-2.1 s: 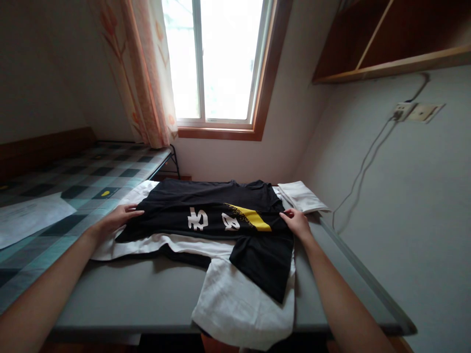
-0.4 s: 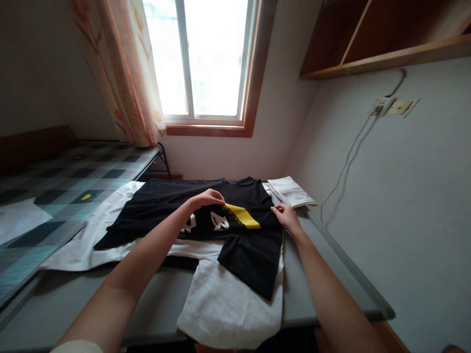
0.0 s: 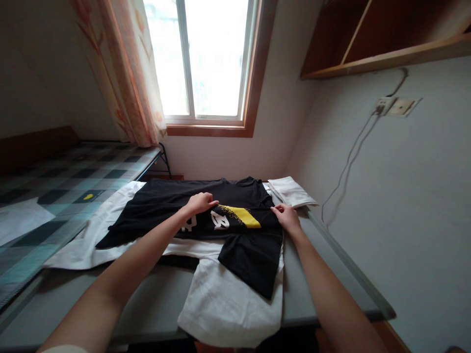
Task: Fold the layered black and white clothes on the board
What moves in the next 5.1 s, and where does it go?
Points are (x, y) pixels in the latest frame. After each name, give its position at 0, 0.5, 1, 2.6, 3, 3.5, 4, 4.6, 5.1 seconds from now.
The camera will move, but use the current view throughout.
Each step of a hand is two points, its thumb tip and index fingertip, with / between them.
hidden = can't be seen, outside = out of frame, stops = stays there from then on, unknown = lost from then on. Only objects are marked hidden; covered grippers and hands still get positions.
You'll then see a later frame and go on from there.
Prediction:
left hand: (219, 203)/(211, 206) (165, 200)/(159, 206) (154, 216)/(158, 210) (148, 232)/(162, 222) (153, 231)/(157, 227) (142, 228)/(154, 225) (120, 223)/(127, 222) (109, 214)/(117, 211) (115, 214)/(117, 215)
right hand: (272, 207)/(273, 211) (271, 208)/(273, 212) (244, 217)/(242, 207) (275, 228)/(259, 211) (280, 228)/(273, 223) (282, 224)/(275, 221) (282, 212)/(277, 210) (284, 205)/(282, 203) (285, 216)/(280, 217)

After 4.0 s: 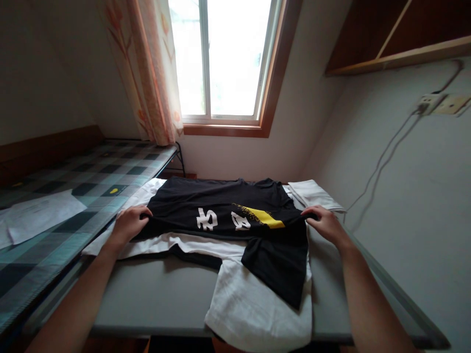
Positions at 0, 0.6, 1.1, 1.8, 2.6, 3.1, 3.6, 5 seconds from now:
left hand: (146, 218)/(152, 217) (137, 209)/(144, 206) (142, 210)/(144, 211) (151, 213)/(148, 208) (148, 210)/(148, 206) (177, 223)/(179, 210) (175, 219)/(174, 209) (176, 219)/(175, 209)
right hand: (307, 218)/(301, 215) (310, 210)/(308, 208) (310, 222)/(304, 222) (301, 219)/(301, 217) (299, 215)/(301, 217) (283, 222)/(284, 224) (278, 206)/(279, 209) (263, 176)/(265, 175)

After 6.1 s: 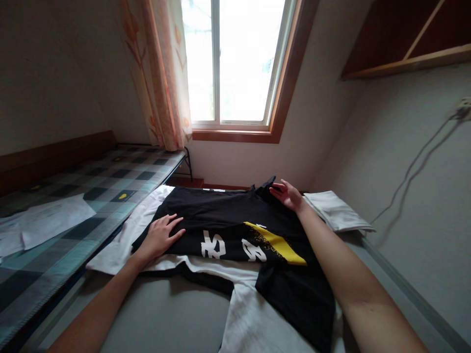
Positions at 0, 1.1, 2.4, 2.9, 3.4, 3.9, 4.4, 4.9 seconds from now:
left hand: (183, 230)/(182, 219) (183, 230)/(182, 219) (249, 203)/(249, 200) (253, 199)/(250, 196) (263, 219)/(266, 212) (268, 215)/(265, 217) (257, 208)/(254, 200) (240, 201)/(244, 193)
right hand: (280, 181)/(276, 183) (263, 222)/(258, 218) (286, 205)/(289, 206) (285, 206)/(285, 201) (285, 206)/(283, 200) (285, 204)/(284, 199) (273, 209)/(271, 203) (278, 208)/(276, 202)

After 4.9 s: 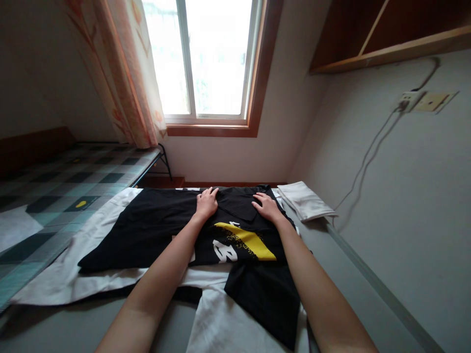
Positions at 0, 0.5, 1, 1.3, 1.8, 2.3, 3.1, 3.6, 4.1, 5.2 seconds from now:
black T-shirt with yellow stripe and white lettering: (207, 234) (205, 232) (206, 232) (207, 232) (207, 231) (207, 230) (206, 229) (206, 239) (204, 237) (212, 245)
left hand: (215, 198)/(219, 189) (210, 192)/(211, 190) (177, 193)/(179, 191) (152, 196)/(161, 190) (145, 194)/(147, 193) (134, 203)/(134, 203) (127, 198)/(122, 200) (111, 230)/(113, 229) (115, 233)/(117, 229) (222, 222)/(223, 226)
right hand: (253, 202)/(252, 197) (253, 202)/(252, 197) (253, 202)/(251, 197) (253, 202)/(251, 197) (253, 202)/(251, 197) (256, 197)/(254, 191) (269, 192)/(265, 191) (281, 221)/(276, 220) (288, 213)/(282, 210) (284, 217)/(280, 215)

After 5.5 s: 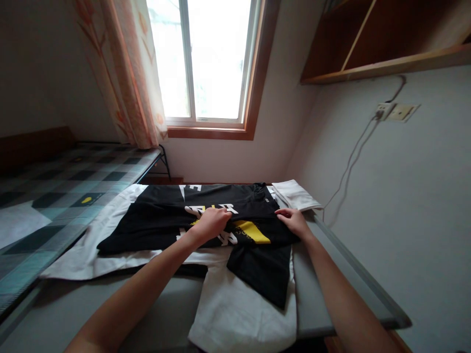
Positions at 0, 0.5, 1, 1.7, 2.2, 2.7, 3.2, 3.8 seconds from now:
black T-shirt with yellow stripe and white lettering: (213, 234) (213, 232) (213, 234) (210, 226) stops
left hand: (224, 219)/(227, 221) (225, 214)/(224, 217) (226, 218)/(226, 211) (192, 203)/(189, 205) (188, 202)/(181, 208) (177, 205)/(168, 211) unknown
right hand: (278, 215)/(274, 214) (278, 216)/(276, 217) (241, 208)/(239, 202) (264, 205)/(263, 203) (250, 210)/(251, 202) (251, 210)/(255, 202) stops

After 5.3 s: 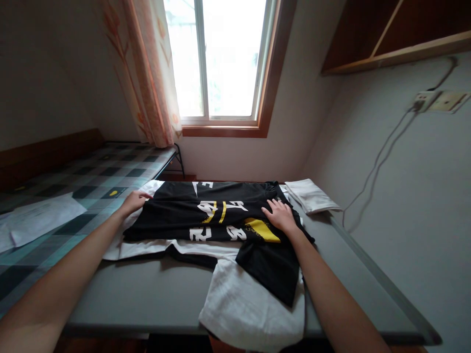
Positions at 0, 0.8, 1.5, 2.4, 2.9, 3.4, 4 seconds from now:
left hand: (152, 201)/(153, 202) (159, 196)/(155, 197) (203, 217)/(204, 202) unknown

